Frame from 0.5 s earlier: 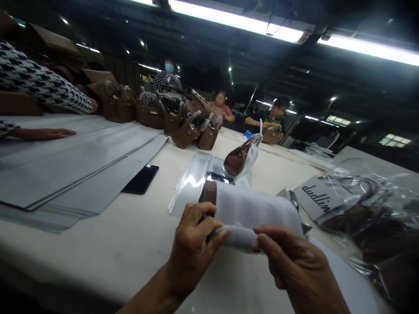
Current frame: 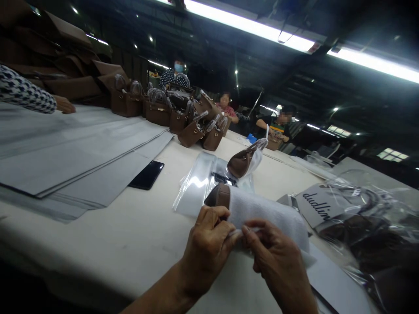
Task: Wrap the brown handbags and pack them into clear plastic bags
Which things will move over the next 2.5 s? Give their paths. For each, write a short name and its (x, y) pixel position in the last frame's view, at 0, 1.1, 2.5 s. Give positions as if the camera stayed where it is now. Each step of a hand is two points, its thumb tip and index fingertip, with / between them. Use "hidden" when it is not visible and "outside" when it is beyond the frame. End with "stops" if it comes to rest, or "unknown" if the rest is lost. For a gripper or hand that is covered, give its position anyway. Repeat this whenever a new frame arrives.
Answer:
brown handbag wrapped in white foam: (259, 222) (263, 230) (265, 227)
left hand: (237, 231)/(237, 232) (244, 232)/(256, 224) (236, 229)/(252, 219)
right hand: (244, 227)/(247, 227) (259, 245)/(266, 251) (311, 270)/(304, 253)

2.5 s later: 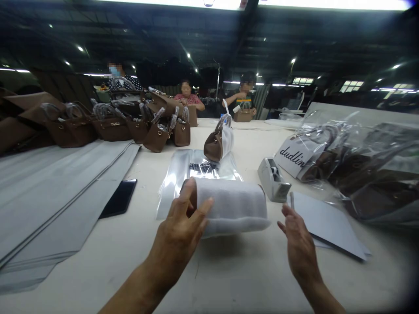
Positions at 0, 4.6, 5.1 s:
brown handbag wrapped in white foam: (226, 207) (216, 230) (214, 224)
left hand: (200, 221)/(211, 205) (175, 225)/(171, 214) (173, 249)/(179, 223)

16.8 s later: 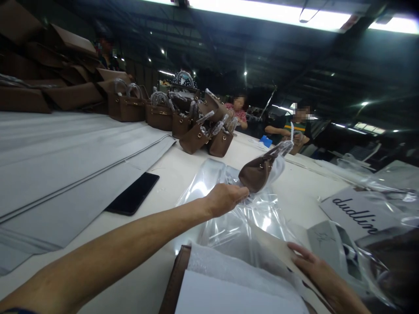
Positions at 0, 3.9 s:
brown handbag wrapped in white foam: (226, 279) outside
white card sheet: (236, 297) outside
tan cardboard sheet: (282, 262) (241, 197)
clear plastic bag: (236, 214) (246, 220)
left hand: (244, 196)/(243, 197) (203, 264)/(208, 236)

